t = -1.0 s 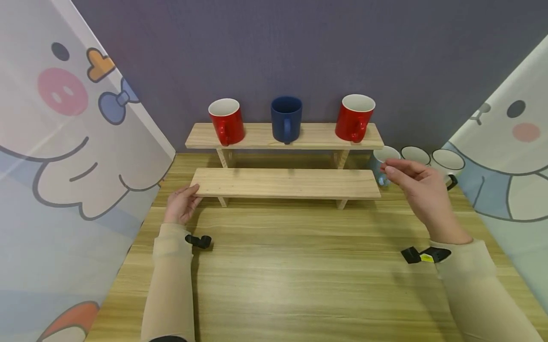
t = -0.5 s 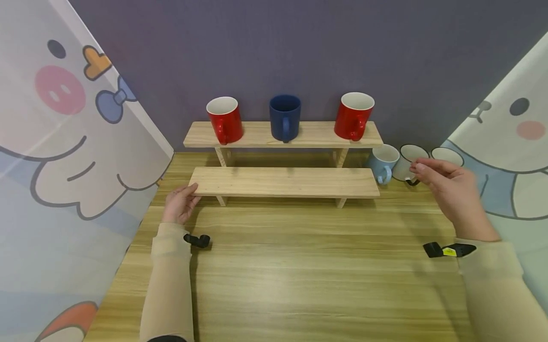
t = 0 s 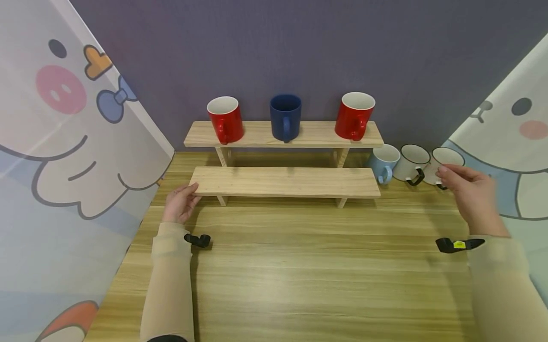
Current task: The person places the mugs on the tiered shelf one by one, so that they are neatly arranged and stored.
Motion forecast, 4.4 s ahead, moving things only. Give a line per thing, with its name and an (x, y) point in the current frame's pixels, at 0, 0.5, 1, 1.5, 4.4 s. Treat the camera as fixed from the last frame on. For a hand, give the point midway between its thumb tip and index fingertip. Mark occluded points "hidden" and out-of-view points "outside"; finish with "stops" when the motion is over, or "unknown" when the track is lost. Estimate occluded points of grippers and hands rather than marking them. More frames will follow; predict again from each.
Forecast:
right hand: (447, 167) (469, 170) (459, 176) (453, 174) unknown

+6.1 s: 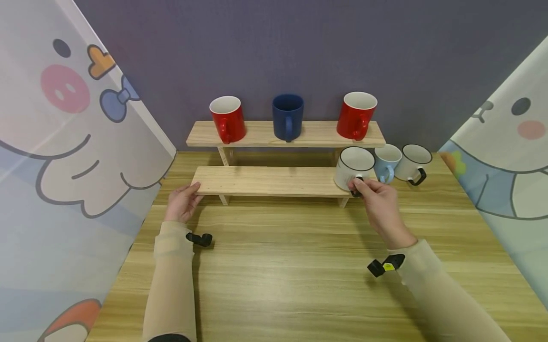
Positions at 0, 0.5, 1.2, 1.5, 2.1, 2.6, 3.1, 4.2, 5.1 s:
right hand: (355, 182) (355, 182) (366, 181) (378, 177) (410, 167) (435, 165) (435, 169) (419, 170) (430, 170)

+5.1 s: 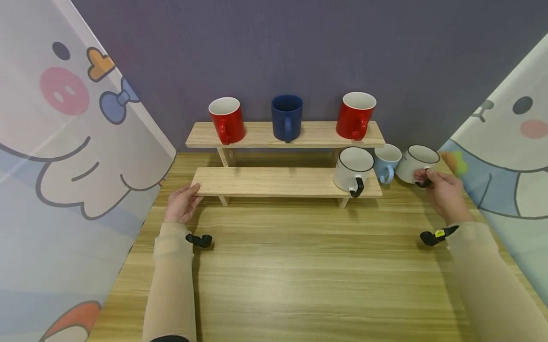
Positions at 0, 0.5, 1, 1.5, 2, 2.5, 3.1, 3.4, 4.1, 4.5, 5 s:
white mug with black rim and handle: (418, 164) (423, 159) (422, 156) (412, 150) (381, 152) (336, 163) (303, 167) (294, 170) (289, 169) stops
right hand: (430, 170) (440, 167) (446, 165) (444, 164) (414, 169) (358, 177) (309, 183) (294, 186) (279, 181) stops

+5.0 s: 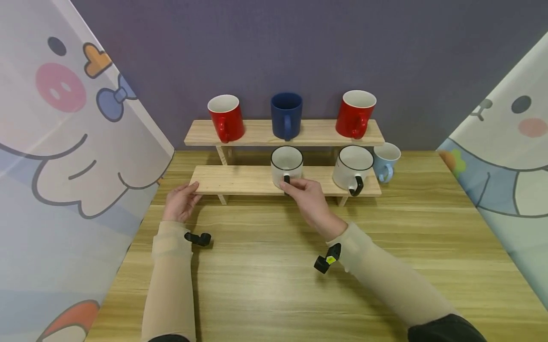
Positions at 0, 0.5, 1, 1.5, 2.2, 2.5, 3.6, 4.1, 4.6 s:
right hand: (279, 183) (289, 187) (318, 185) (367, 173) (409, 160) (410, 164) (392, 167) (391, 167) (399, 168)

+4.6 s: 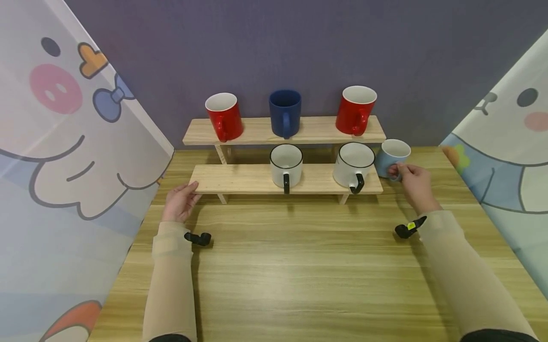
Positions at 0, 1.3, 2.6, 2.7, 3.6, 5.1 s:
light blue mug: (392, 159) (409, 147) (310, 171) (299, 174) (221, 179) (224, 166)
right hand: (400, 165) (429, 158) (332, 189) (319, 192) (222, 195) (209, 179)

